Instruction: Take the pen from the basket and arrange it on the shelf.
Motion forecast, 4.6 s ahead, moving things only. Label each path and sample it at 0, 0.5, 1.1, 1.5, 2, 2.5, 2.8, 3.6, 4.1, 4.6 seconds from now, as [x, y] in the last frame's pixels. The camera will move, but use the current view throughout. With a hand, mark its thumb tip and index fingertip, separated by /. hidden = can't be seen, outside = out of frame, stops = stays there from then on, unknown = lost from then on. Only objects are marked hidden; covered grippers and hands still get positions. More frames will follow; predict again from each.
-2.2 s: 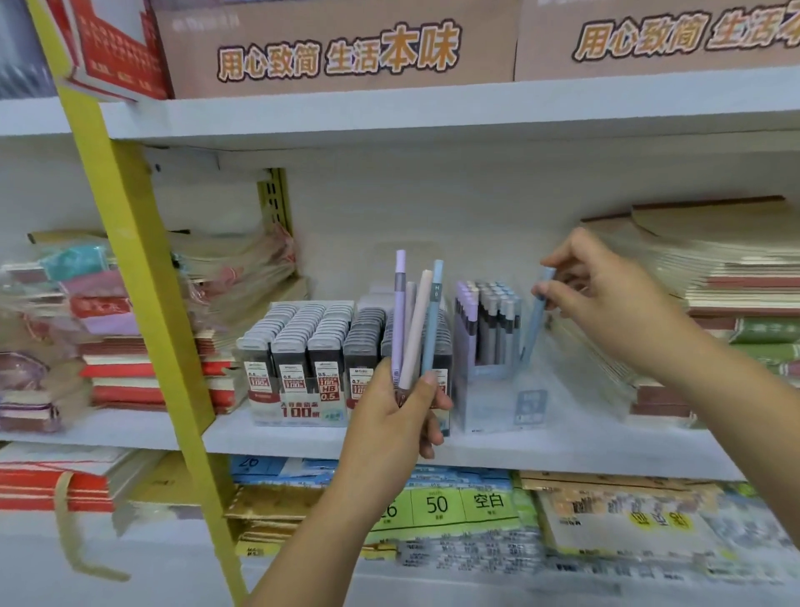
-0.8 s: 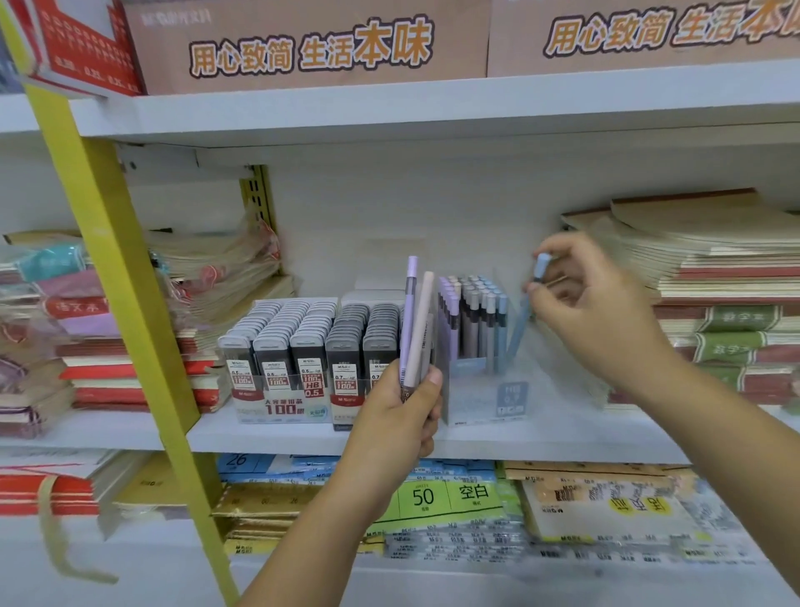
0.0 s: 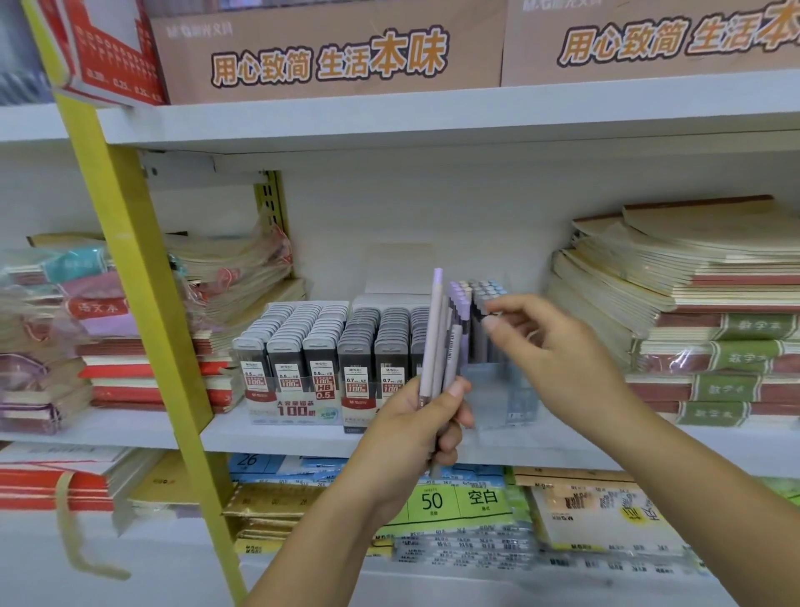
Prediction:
grey pen: [450, 369] [478, 387] [527, 303] [491, 326] hidden hidden hidden hidden hidden hidden
grey-blue pen: hidden hidden hidden hidden hidden [480, 344] [546, 305] [509, 340] hidden hidden
purple pen: [431, 333] [382, 326] [403, 309] [407, 315] [411, 314] [442, 333] [437, 338] [434, 342] [444, 340] [424, 334]
pale pink pen: [440, 344] [391, 337] [414, 325] [418, 330] [409, 333] [421, 342] [416, 347] [416, 351] [421, 349] [412, 347]
left hand: [465, 385]/[472, 399] [419, 380]/[425, 389] [427, 362]/[436, 359] [428, 366]/[437, 370] [430, 370]/[445, 369] [451, 390]/[471, 390] [444, 389]/[469, 395] [435, 388]/[461, 397] [450, 390]/[478, 393] [440, 384]/[470, 402]
right hand: [486, 321]/[482, 305] [511, 375]/[508, 364] [530, 282]/[541, 228] [490, 303]/[480, 281] [484, 322]/[489, 306] [493, 306]/[490, 290] [574, 262]/[592, 243] [502, 314]/[509, 299] [492, 311]/[479, 281] [510, 302]/[517, 284]

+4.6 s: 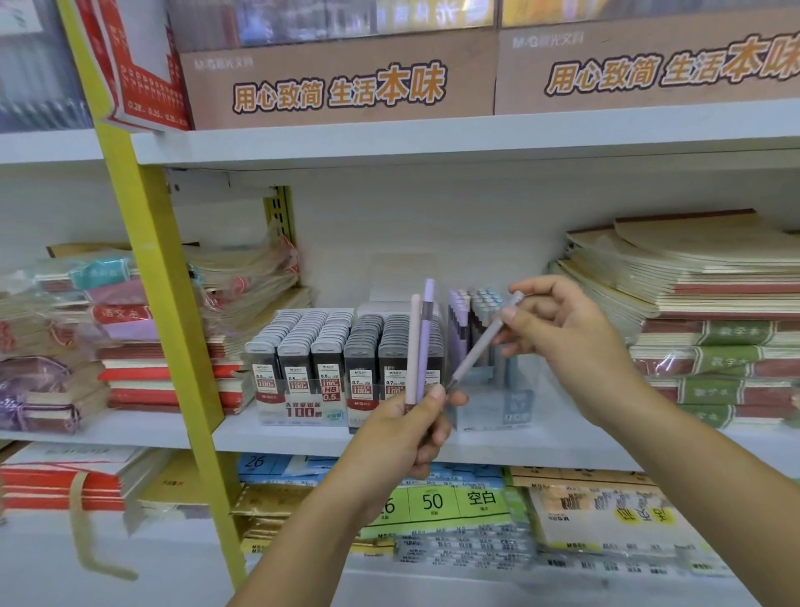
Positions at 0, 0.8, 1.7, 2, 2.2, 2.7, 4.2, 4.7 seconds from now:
grey pen: [484, 342] [505, 306] [490, 342] hidden hidden hidden hidden hidden
purple pen: [425, 339] [404, 316] [421, 348] [431, 348] [457, 351] [471, 325] hidden hidden
pale pink pen: [414, 350] [401, 334] [414, 362] [426, 361] [443, 364] [409, 360] [453, 350] [448, 372]
left hand: [440, 386]/[468, 402] [419, 366]/[431, 391] [425, 392]/[439, 419] [441, 396]/[453, 426] [457, 403]/[464, 431] [412, 384]/[411, 415] [443, 381]/[458, 394] [406, 366]/[415, 355]
right hand: [504, 309]/[511, 292] [500, 307]/[512, 231] [480, 332]/[488, 311] [481, 308]/[474, 279] [463, 319]/[455, 292] [474, 307]/[467, 295] [453, 327]/[449, 295] [477, 382]/[472, 373]

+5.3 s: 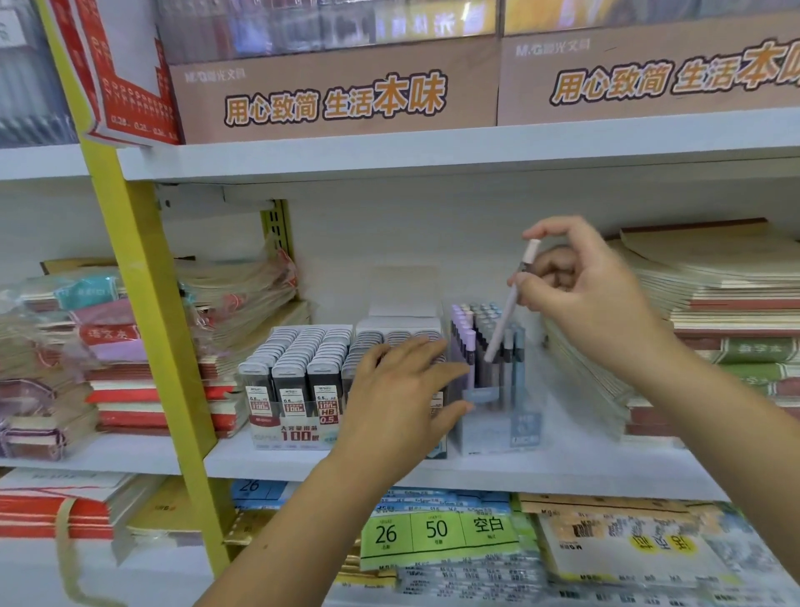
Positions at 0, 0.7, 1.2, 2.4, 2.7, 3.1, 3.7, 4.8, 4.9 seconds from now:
pale pink pen: [511, 300] [480, 347] [481, 349] hidden hidden hidden hidden hidden hidden
left hand: [471, 403]/[466, 362] [461, 409]/[461, 387] [460, 410]/[460, 386] outside outside outside outside outside outside
right hand: [514, 276]/[523, 240] [467, 315]/[467, 312] [475, 313]/[473, 314] outside outside outside outside outside outside

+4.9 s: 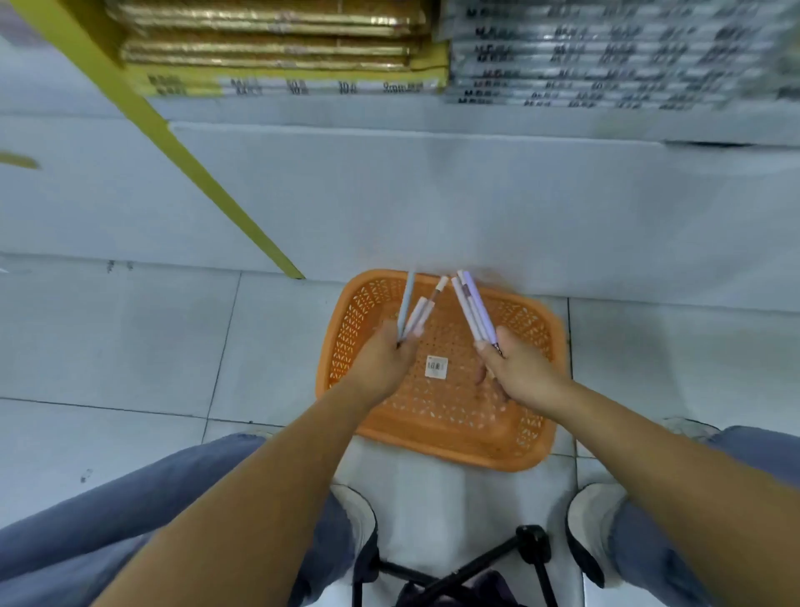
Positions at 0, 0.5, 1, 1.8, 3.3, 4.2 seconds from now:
purple pen: [480, 308] [532, 136] hidden hidden hidden hidden
pale pink pen: [468, 309] [512, 179] hidden hidden hidden hidden
pale pink pen: [430, 304] [471, 73] hidden hidden hidden hidden
pale pink pen: [414, 319] [419, 194] hidden hidden hidden hidden
grey-blue pen: [405, 304] [407, 57] hidden hidden hidden hidden
left hand: [423, 330]/[416, 340] [544, 154]/[564, 188] unknown
right hand: [476, 340]/[476, 343] [539, 222]/[492, 236] unknown

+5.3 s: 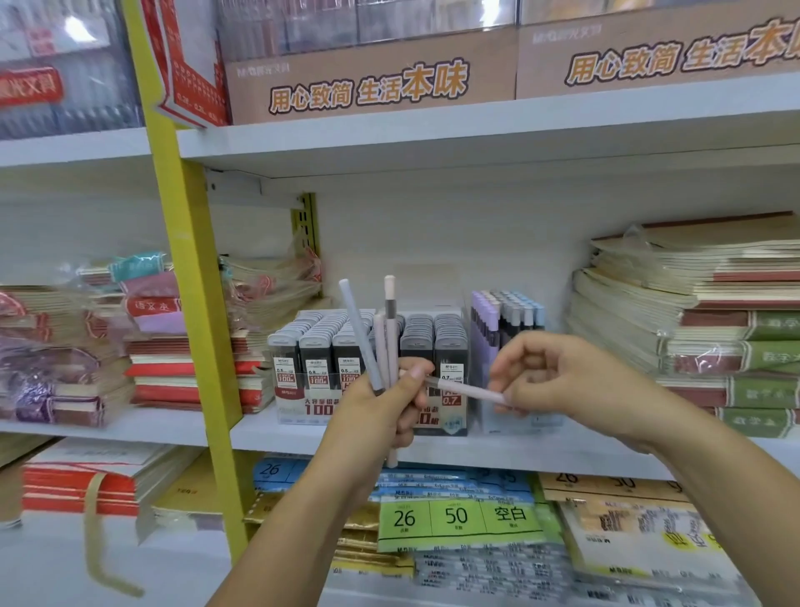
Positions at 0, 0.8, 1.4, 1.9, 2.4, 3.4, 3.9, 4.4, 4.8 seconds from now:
pale pink pen: [469, 390] [519, 315] [506, 337] hidden hidden hidden hidden hidden hidden
pale pink pen: [391, 330] [418, 331] [425, 337] [464, 339] [530, 315] hidden hidden hidden hidden
pale pink pen: [381, 354] [399, 352] [401, 361] [436, 362] [415, 367] [461, 361] [494, 352] [457, 353] [536, 305]
grey-blue pen: [361, 334] [383, 330] [388, 338] [416, 339] [399, 351] [414, 349] [406, 350] [400, 339] [437, 357]
left hand: [423, 368]/[436, 370] [423, 353]/[443, 359] [422, 359]/[441, 364] [457, 370]/[478, 375] [430, 381]/[429, 388] [452, 380]/[477, 391] [435, 379]/[460, 409] [430, 368]/[444, 377] [447, 381]/[431, 402]
right hand: [503, 399]/[491, 379] [519, 298]/[531, 266] [505, 324]/[502, 306] [461, 331]/[459, 288] [529, 294]/[540, 260] [478, 330]/[471, 306] [508, 336]/[519, 317] [477, 365]/[456, 355] [529, 304]/[556, 236]

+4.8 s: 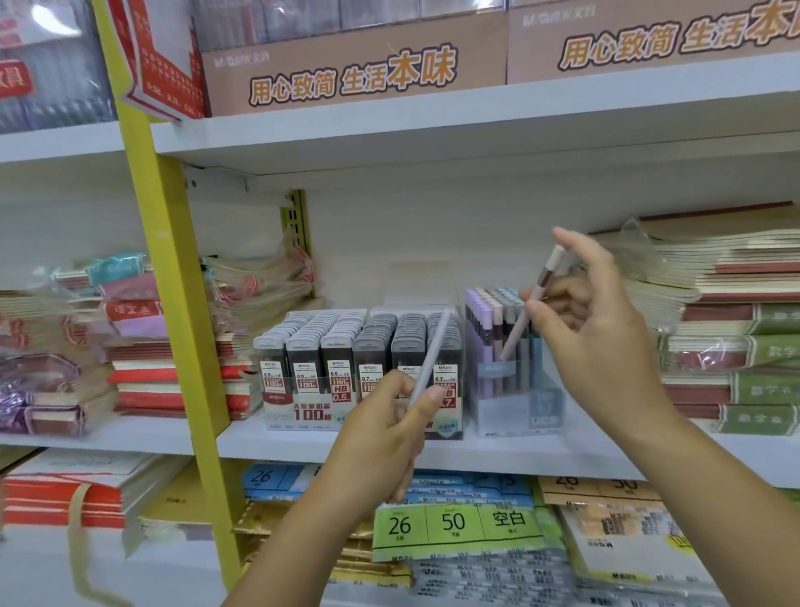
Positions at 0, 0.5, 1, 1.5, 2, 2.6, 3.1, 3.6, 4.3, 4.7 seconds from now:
pale pink pen: [531, 302] [499, 338] hidden hidden hidden hidden hidden hidden hidden hidden
grey-blue pen: [429, 358] [438, 351] [480, 347] [499, 387] [593, 286] [539, 334] [541, 334] [536, 337] hidden hidden
left hand: [439, 384]/[424, 406] [425, 381]/[430, 411] [444, 380]/[459, 394] [467, 385]/[470, 374] [488, 410]/[482, 349] [486, 413]/[479, 353] [487, 414]/[480, 353] [485, 415]/[481, 354] [448, 398]/[434, 328] [430, 394]/[420, 326]
right hand: [524, 301]/[551, 229] [490, 336]/[482, 285] [481, 337]/[476, 309] [515, 395]/[509, 380] [588, 264]/[601, 229] [530, 320]/[542, 278] [529, 319]/[544, 279] [527, 322]/[538, 283] [503, 393]/[554, 292] [488, 408]/[509, 327]

